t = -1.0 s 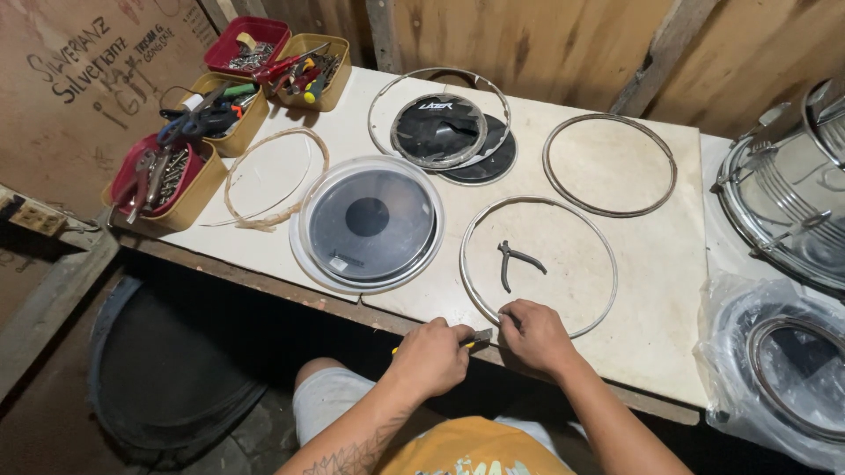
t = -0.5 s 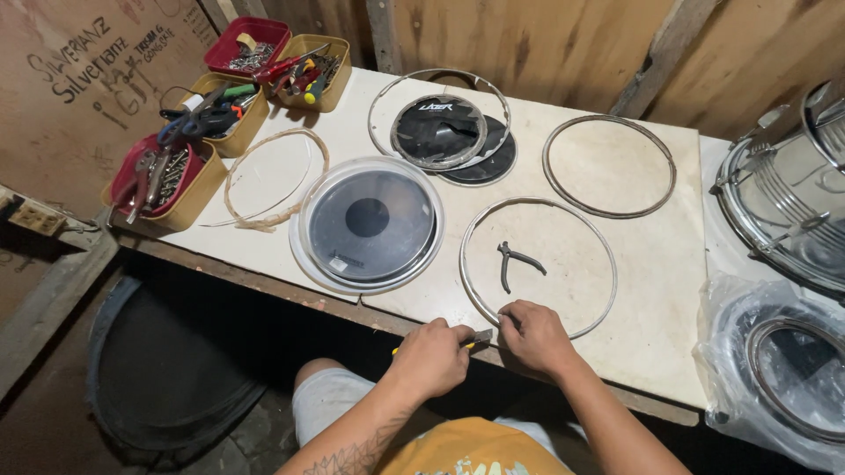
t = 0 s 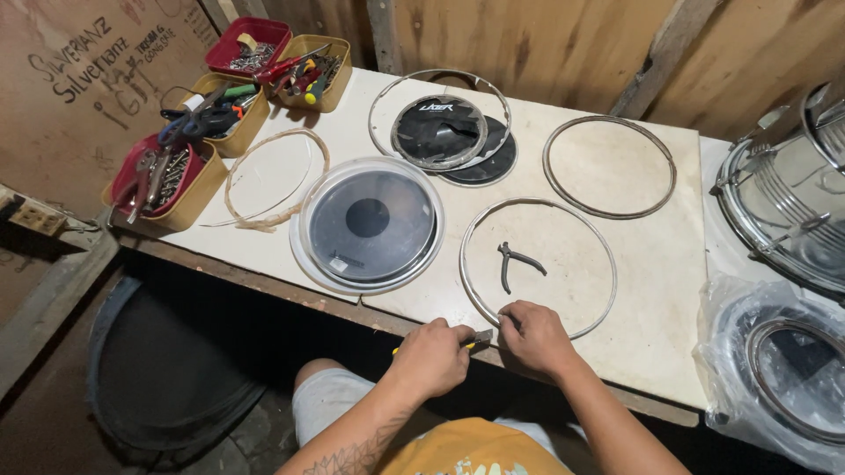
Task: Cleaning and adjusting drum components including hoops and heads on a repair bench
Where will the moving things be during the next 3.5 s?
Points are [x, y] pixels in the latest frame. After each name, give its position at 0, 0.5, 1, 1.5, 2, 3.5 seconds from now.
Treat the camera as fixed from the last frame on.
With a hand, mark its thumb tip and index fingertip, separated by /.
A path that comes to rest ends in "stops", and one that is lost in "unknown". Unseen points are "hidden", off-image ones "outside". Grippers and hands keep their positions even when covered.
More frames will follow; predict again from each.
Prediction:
yellow-handled pliers: [467, 343] [467, 343] [467, 343] [455, 333] [456, 333] [484, 323]
left hand: [461, 351]/[472, 334] [461, 350]/[471, 334] [461, 349]/[471, 333] [450, 344]/[456, 330] [453, 346]/[456, 331] [487, 335]/[477, 329]

